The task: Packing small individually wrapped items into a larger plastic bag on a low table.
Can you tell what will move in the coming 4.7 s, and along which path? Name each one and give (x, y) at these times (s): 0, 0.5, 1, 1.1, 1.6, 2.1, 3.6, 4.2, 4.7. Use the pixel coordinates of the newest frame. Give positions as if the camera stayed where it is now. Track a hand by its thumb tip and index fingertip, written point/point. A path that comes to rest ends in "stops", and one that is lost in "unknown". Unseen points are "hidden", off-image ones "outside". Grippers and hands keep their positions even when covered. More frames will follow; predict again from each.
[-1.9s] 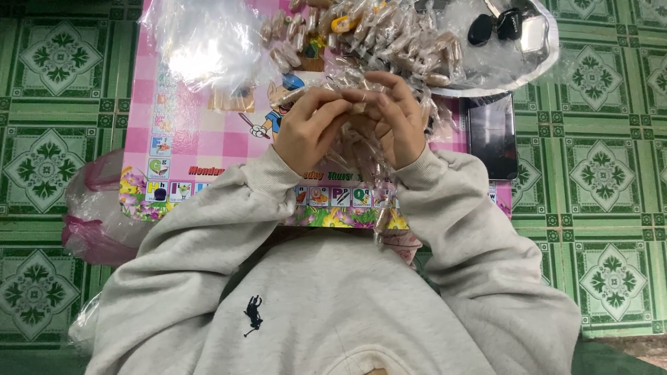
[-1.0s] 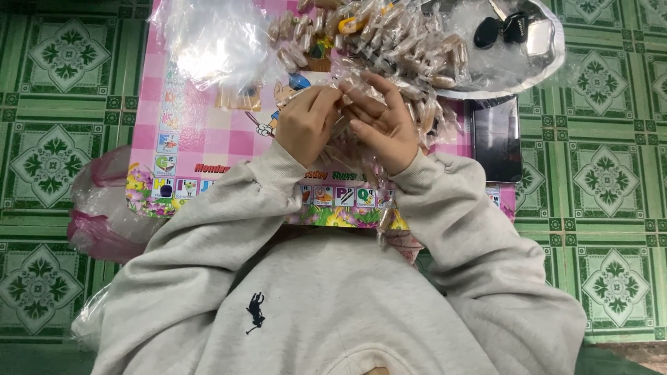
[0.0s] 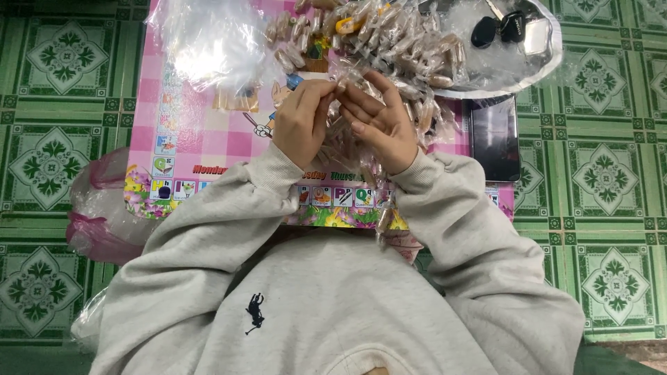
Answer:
bunch of small brown items wrapped in clear plastic: (353, 142) (353, 142) (355, 142) (355, 142) (358, 144) (360, 145) (364, 141) stops
left hand: (329, 96)/(334, 85) (329, 98)/(331, 75) (337, 102)/(336, 72) (337, 103)/(336, 73) (340, 107)/(338, 77) (344, 115)/(353, 84) (329, 103)/(342, 95) (334, 107)/(347, 102) (350, 137)/(359, 107)
right hand: (356, 130)/(370, 72) (356, 131)/(372, 65) (366, 117)/(372, 68) (366, 117)/(372, 70) (370, 107)/(367, 76) (364, 113)/(363, 85) (353, 122)/(351, 110) (365, 118)/(357, 109) (369, 115)/(362, 110)

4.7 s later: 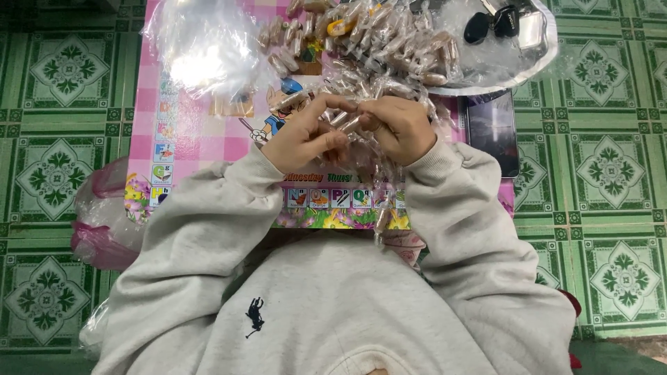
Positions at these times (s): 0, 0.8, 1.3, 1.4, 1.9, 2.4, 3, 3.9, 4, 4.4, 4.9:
left hand: (345, 137)/(353, 107) (346, 130)/(352, 117) (333, 108)/(345, 119) (335, 119)/(331, 144) (338, 125)/(350, 109) (349, 135)/(359, 120) (337, 116)/(348, 116) (333, 115)/(342, 83) (335, 114)/(342, 82) (339, 123)/(343, 82) (343, 130)/(344, 86)
right hand: (362, 115)/(356, 110) (367, 102)/(371, 127) (365, 104)/(348, 93) (360, 124)/(344, 100) (373, 101)/(376, 135) (371, 96)/(380, 141) (368, 100)/(347, 113) (359, 117)/(345, 106) (361, 115)/(347, 110) (367, 105)/(369, 140) (369, 101)/(375, 139)

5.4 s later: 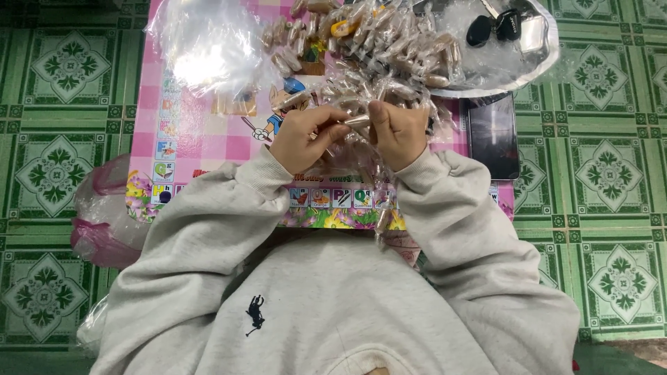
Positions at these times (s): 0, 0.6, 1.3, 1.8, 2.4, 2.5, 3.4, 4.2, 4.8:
left hand: (347, 127)/(354, 121) (337, 128)/(346, 145) (343, 129)/(352, 120) (308, 103)/(306, 87) (320, 105)/(320, 94) (319, 104)/(318, 96) (325, 104)/(326, 71) (320, 108)/(320, 95) (317, 103)/(321, 94)
right hand: (373, 102)/(373, 140) (363, 126)/(351, 118) (378, 102)/(380, 137) (365, 102)/(378, 127) (362, 105)/(371, 114) (363, 104)/(370, 114) (362, 109)/(365, 117) (356, 113)/(365, 120) (355, 114)/(364, 120)

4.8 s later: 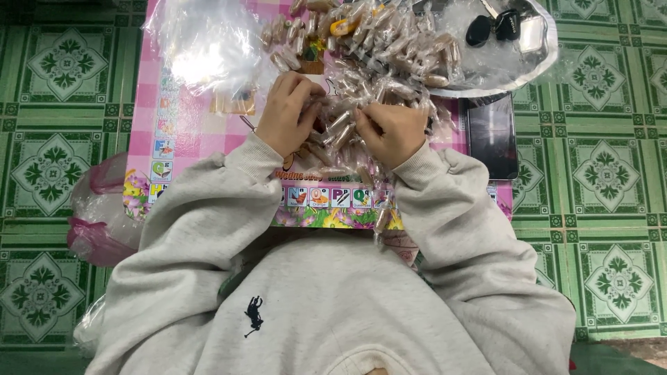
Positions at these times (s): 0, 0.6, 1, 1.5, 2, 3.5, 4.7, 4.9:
left hand: (317, 103)/(321, 94) (325, 93)/(326, 86) (318, 89)/(314, 78) (314, 92)/(313, 80) (299, 91)/(300, 79) (347, 127)/(353, 111) (272, 71)/(279, 49) (286, 73)/(288, 49)
right hand: (355, 114)/(364, 120) (355, 116)/(360, 121) (353, 118)/(357, 127) (352, 121)/(358, 127) (352, 120)/(357, 126) (353, 120)/(348, 110) (350, 120)/(351, 107) (349, 119)/(350, 102)

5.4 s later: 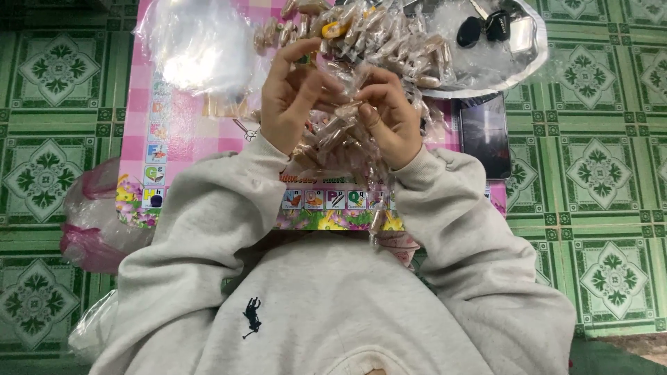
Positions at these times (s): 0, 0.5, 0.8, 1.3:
left hand: (319, 78)/(316, 41) (334, 112)/(343, 73) (323, 92)/(329, 97) (339, 109)/(345, 85)
right hand: (360, 109)/(357, 100) (366, 113)/(362, 104) (362, 116)/(360, 113) (369, 100)/(367, 94)

